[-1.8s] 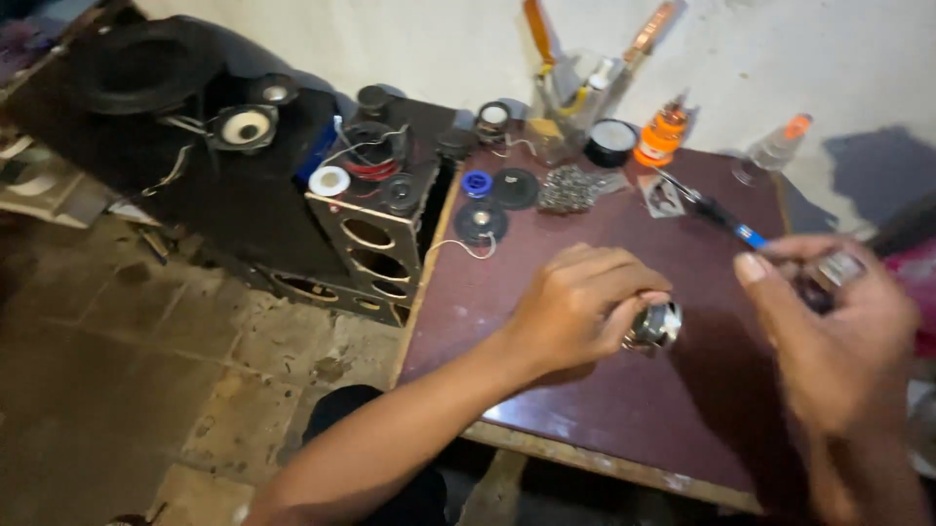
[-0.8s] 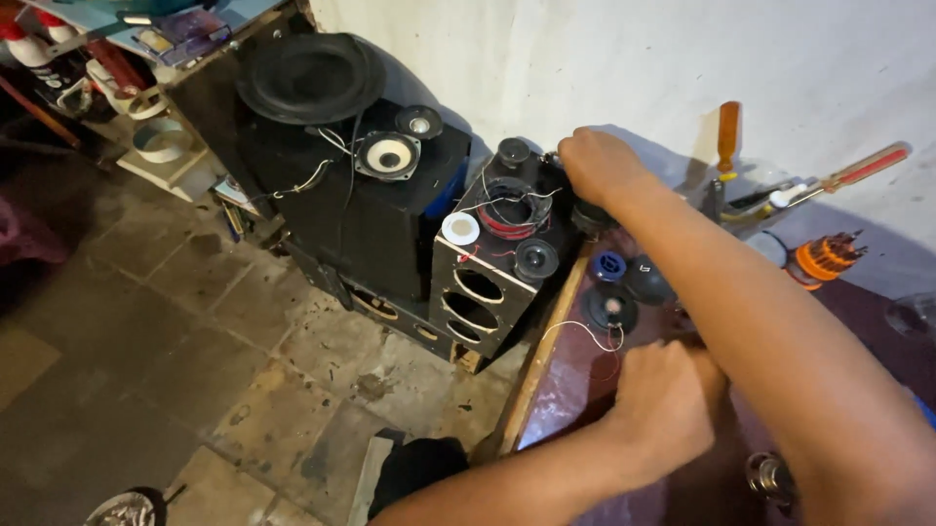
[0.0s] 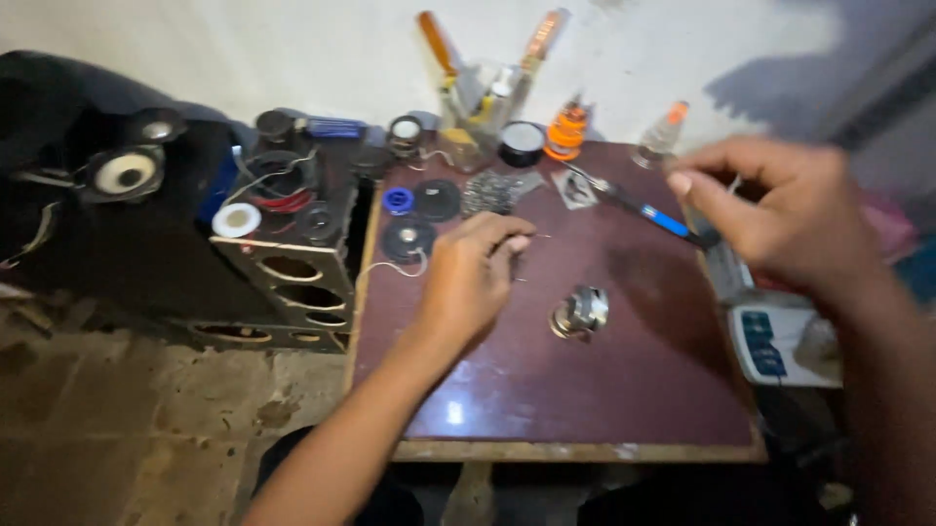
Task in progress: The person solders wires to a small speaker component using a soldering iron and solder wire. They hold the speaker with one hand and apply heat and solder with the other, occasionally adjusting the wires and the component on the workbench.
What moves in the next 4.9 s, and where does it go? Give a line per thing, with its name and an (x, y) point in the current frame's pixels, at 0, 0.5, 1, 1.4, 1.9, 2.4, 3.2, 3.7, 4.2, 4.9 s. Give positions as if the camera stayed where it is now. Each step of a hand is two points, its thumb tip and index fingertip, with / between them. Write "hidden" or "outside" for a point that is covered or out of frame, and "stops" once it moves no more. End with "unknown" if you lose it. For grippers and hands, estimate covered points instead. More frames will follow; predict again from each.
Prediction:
blue and black soldering iron: (636, 207) (636, 207) (634, 201) (627, 196) (661, 184) (686, 221) (671, 233) (668, 234) (665, 233) (660, 234)
thin red and black wire: (524, 240) (563, 269) (558, 269) (556, 275) (556, 274) (571, 278) (571, 293) stops
left hand: (518, 240)/(531, 232) (568, 271)/(579, 265) (559, 275)/(571, 268) (560, 283)/(571, 274) (562, 281)/(575, 274) (576, 282)/(587, 279) (580, 301)/(591, 294) stops
right hand: (680, 182)/(676, 172) (650, 233)/(669, 202) (647, 217)/(661, 202) (658, 201)/(664, 203) (654, 202)/(656, 187) (702, 202)/(702, 192) (676, 209)/(689, 201) (671, 212)/(682, 203) (663, 214)/(677, 204) (658, 217)/(670, 204)

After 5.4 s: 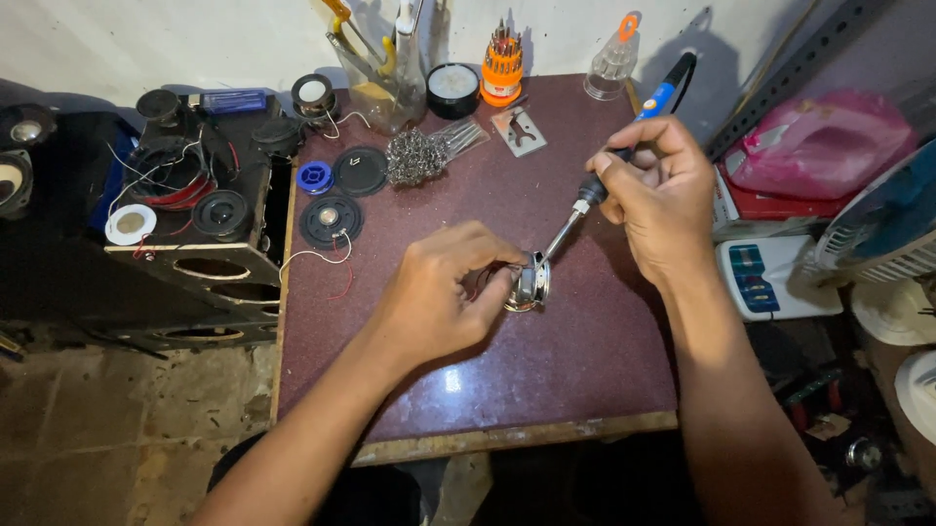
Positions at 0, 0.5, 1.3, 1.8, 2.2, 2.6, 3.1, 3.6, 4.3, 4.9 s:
blue and black soldering iron: (605, 178) (617, 162) (583, 147) (580, 147) (579, 147) (594, 145) (592, 146) (588, 149) (581, 149) (579, 148)
right hand: (600, 159)/(613, 140) (612, 141)/(627, 122) (566, 141)/(583, 129) (561, 143)/(578, 130) (561, 142)/(575, 130) (578, 132)/(595, 118) (579, 133)/(592, 121) (572, 140)/(588, 126) (565, 141)/(580, 129) (563, 139)/(576, 126)

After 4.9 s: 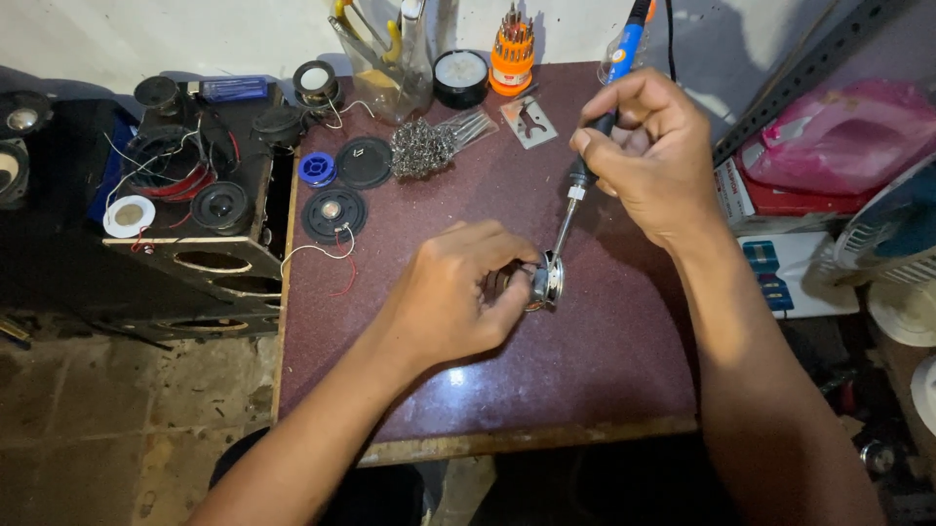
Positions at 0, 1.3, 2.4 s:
blue and black soldering iron: (594, 140) (616, 134) (613, 135)
right hand: (577, 131)/(592, 116) (598, 120)/(617, 105) (596, 121)/(617, 107)

